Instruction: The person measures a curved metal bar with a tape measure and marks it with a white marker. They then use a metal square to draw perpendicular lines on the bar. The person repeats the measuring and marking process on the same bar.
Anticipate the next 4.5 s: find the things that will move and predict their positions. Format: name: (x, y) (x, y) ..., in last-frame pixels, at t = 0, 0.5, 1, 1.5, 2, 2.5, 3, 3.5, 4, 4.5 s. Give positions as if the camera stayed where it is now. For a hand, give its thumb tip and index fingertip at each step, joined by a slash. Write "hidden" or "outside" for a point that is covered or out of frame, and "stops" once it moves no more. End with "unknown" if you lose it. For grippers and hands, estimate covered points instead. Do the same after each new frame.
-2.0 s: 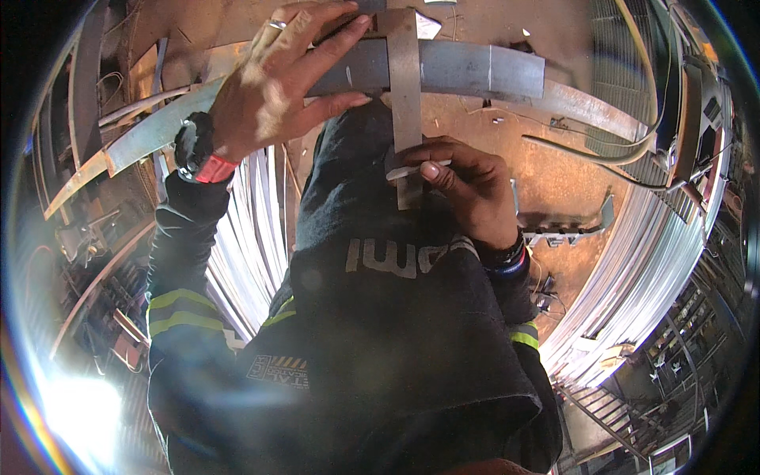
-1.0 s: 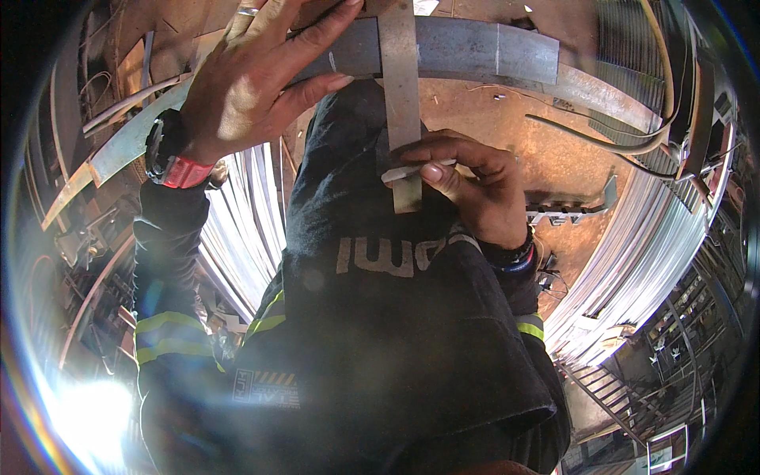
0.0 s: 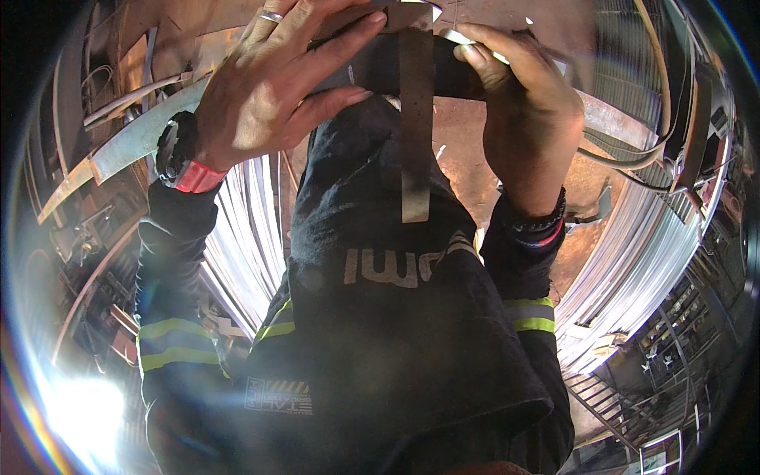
metal try square: (416, 95) (415, 97) (411, 89) (344, 86) (344, 96) stops
white chalk marker: (468, 43) (459, 67) (443, 186) (359, 185) (356, 187) (356, 189) (355, 188) (409, 60) (382, 35) (356, 99)
left hand: (352, 98)/(366, 19) (334, 86)/(385, 17) (344, 91)/(383, 20) (288, 105)/(305, 23) (281, 109)/(303, 28) (279, 104)/(298, 26) (280, 104)/(293, 24) (280, 100)/(306, 33) stops
right hand: (470, 54)/(464, 30) (463, 67)/(442, 36) (454, 203)/(448, 180) (362, 184)/(354, 177) (360, 182)/(347, 176) (362, 188)/(348, 178) (359, 186)/(346, 177) (416, 75)/(408, 45) (379, 37)/(378, 16) (404, 158)/(386, 132)

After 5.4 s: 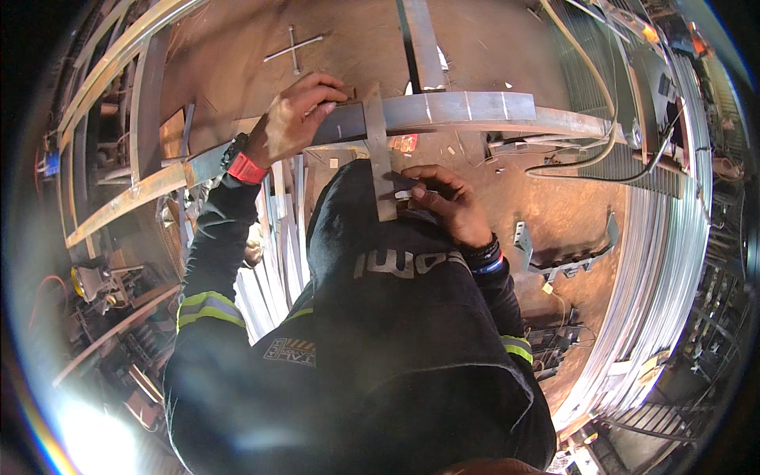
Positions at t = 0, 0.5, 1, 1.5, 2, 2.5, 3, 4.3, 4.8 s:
metal try square: (378, 137) (382, 140) (378, 140) (379, 139) (380, 138) (382, 138) (368, 136) (345, 144) (345, 142)
white chalk marker: (405, 195) (397, 197) (395, 197) (420, 111) (395, 94) (382, 140) (370, 188) (349, 189) (350, 187)
left hand: (334, 113)/(340, 95) (337, 144)/(347, 100) (336, 145)/(344, 101) (337, 143)/(342, 100) (335, 143)/(342, 100) (337, 142)/(343, 101) (326, 146)/(335, 101) (304, 147)/(312, 107) (303, 147)/(312, 107)
right hand: (414, 193)/(404, 175) (406, 194)/(394, 183) (404, 195)/(393, 182) (421, 119)/(417, 104) (403, 90)/(393, 83) (420, 158)/(394, 147) (381, 190)/(375, 181) (356, 190)/(354, 181) (359, 189)/(355, 179)

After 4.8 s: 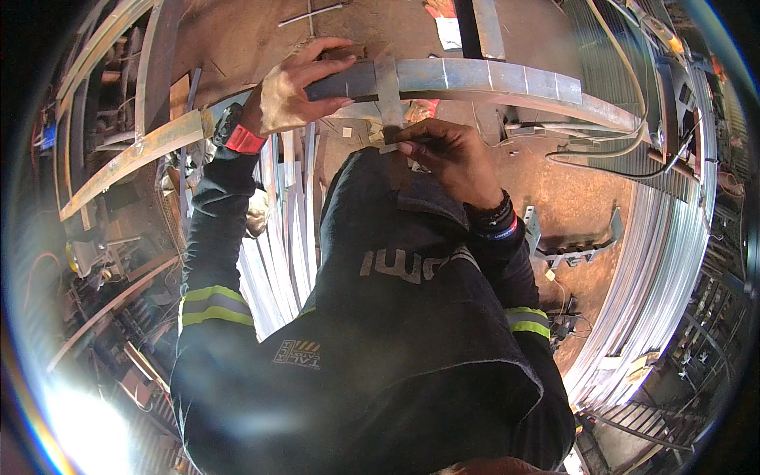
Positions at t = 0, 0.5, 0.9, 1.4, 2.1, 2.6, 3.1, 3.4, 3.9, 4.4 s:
metal try square: (388, 100) (390, 103) (390, 102) (393, 100) (341, 104) (339, 108) (340, 109) (343, 107) stops
white chalk marker: (392, 147) (413, 60) (406, 56) (381, 95) (347, 156) (348, 157) (350, 155) (384, 70) (366, 65) hidden
left hand: (338, 102)/(354, 60) (337, 103)/(353, 59) (338, 100)/(354, 58) (343, 101)/(356, 59) (299, 110)/(307, 66) (297, 108)/(309, 65) (297, 108)/(312, 65) (298, 111)/(312, 65) (298, 111)/(313, 65) (291, 113)/(302, 69)
right hand: (402, 150)/(396, 140) (422, 60)/(412, 52) (414, 57)/(402, 48) (436, 139)/(424, 126) (359, 157)/(352, 150) (361, 156)/(353, 148) (364, 155)/(355, 148) (387, 73)/(380, 64) (374, 66)/(362, 55) (376, 171)/(370, 167)

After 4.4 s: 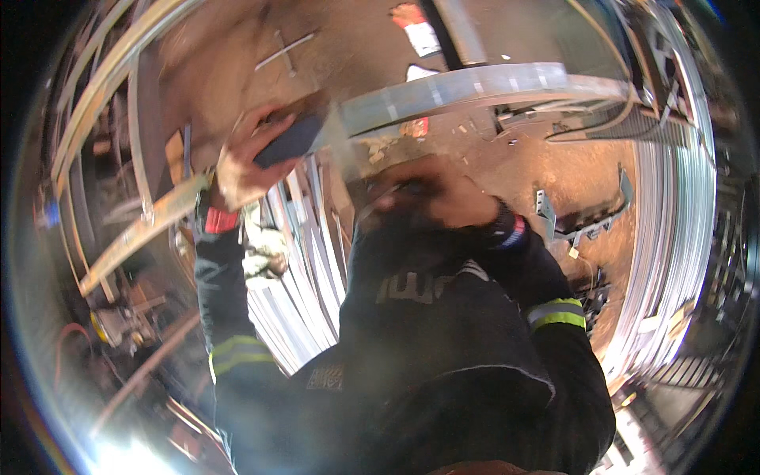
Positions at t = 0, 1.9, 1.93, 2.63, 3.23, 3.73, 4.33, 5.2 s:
metal try square: (340, 145) (374, 208) (333, 239) (183, 201) (163, 225) stops
white chalk marker: hidden (628, 118) (624, 119) (561, 133) (398, 185) outside outside hidden
marked gray metal bar: (422, 96) (422, 96) (422, 96) (422, 96) (422, 96) (422, 96) (422, 96) (384, 110)
left hand: (289, 160)/(289, 116) (325, 261)/(325, 246) (311, 270)/(310, 257) (164, 209)/(175, 203) (191, 246)/(197, 233) (298, 229)/(303, 228) (313, 198)/(315, 199) (286, 174)/(272, 134)
right hand: (385, 202)/(378, 199) (631, 129)/(621, 114) (627, 131)/(616, 115) (499, 210)/(492, 191) (398, 230)/(380, 187) outside outside (430, 130)/(422, 72)

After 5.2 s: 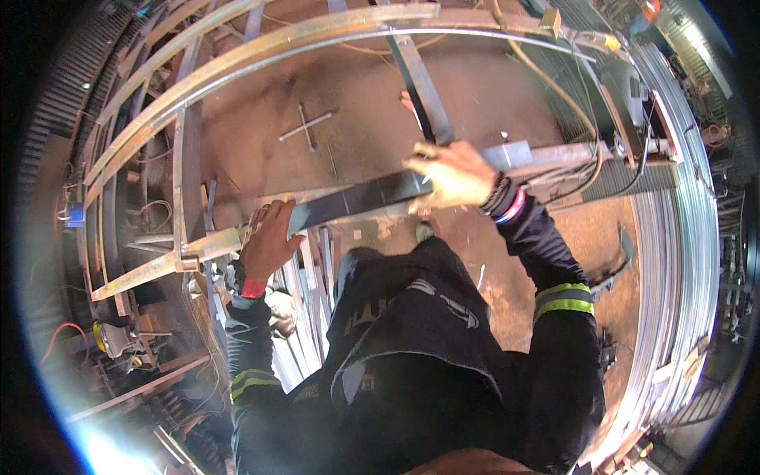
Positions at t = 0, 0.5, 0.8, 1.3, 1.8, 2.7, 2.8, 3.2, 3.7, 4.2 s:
marked gray metal bar: (382, 192) (364, 183) (411, 31) outside outside outside outside outside outside outside
left hand: (300, 239)/(291, 204) (260, 225)/(255, 184) outside (304, 172)/(289, 164) (311, 174)/(297, 170) (316, 176)/(303, 171) stops
right hand: (416, 210)/(411, 161) (433, 182)/(436, 155) (481, 69)/(476, 62) outside outside outside outside outside outside outside

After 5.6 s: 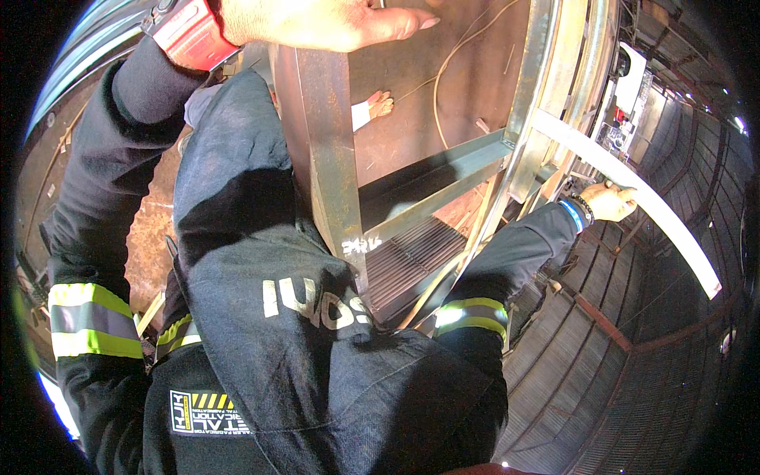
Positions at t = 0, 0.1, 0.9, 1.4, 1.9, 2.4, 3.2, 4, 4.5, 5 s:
marked gray metal bar: (635, 185) (635, 185) (635, 184) (635, 185) (636, 183) (636, 185) (636, 185) (635, 184) (631, 188) (634, 252)
right hand: (638, 193)/(631, 190) (637, 192)/(630, 189) (638, 192)/(631, 189) (639, 192)/(631, 189) (638, 191)/(632, 187) (638, 193)/(631, 188) (639, 193)/(631, 187) (640, 191)/(633, 186) (625, 187)/(623, 183) (617, 250)/(617, 241)

